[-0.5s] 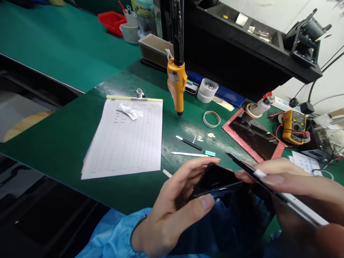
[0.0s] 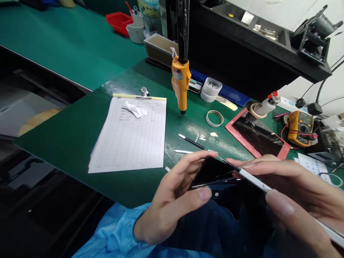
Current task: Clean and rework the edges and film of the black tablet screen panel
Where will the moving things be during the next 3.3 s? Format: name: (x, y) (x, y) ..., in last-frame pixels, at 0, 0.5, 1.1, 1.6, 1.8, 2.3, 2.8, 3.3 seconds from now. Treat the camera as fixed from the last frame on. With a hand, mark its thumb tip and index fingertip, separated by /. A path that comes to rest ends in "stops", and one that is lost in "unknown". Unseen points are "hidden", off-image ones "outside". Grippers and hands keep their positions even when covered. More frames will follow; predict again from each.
black tablet screen panel: (236, 214) (235, 213) (238, 209) (237, 218) (235, 220) (237, 220) (231, 219) (229, 219)
white tweezers with black tips: (271, 193) (258, 179) (259, 178) (271, 197) (275, 197) (270, 194) (268, 192) (268, 193)
left hand: (212, 188)/(219, 153) (222, 180)/(217, 150) (219, 175)/(214, 147) (218, 191)/(218, 155) (214, 192)/(221, 157) (214, 190)/(222, 155) (219, 190)/(223, 155) (216, 190)/(222, 154)
right hand: (259, 185)/(246, 171) (252, 176)/(241, 165) (243, 167)/(237, 161) (260, 191)/(246, 177) (263, 193)/(249, 181) (256, 186)/(247, 175) (256, 180)/(247, 167) (255, 183)/(248, 171)

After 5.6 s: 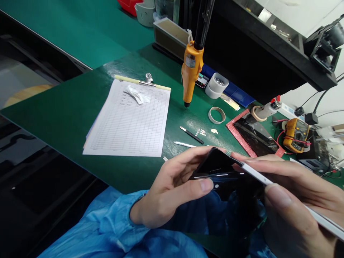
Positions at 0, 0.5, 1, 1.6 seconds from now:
left hand: (228, 194)/(231, 145) (221, 191)/(229, 143) (212, 183)/(227, 149) (215, 183)/(228, 150)

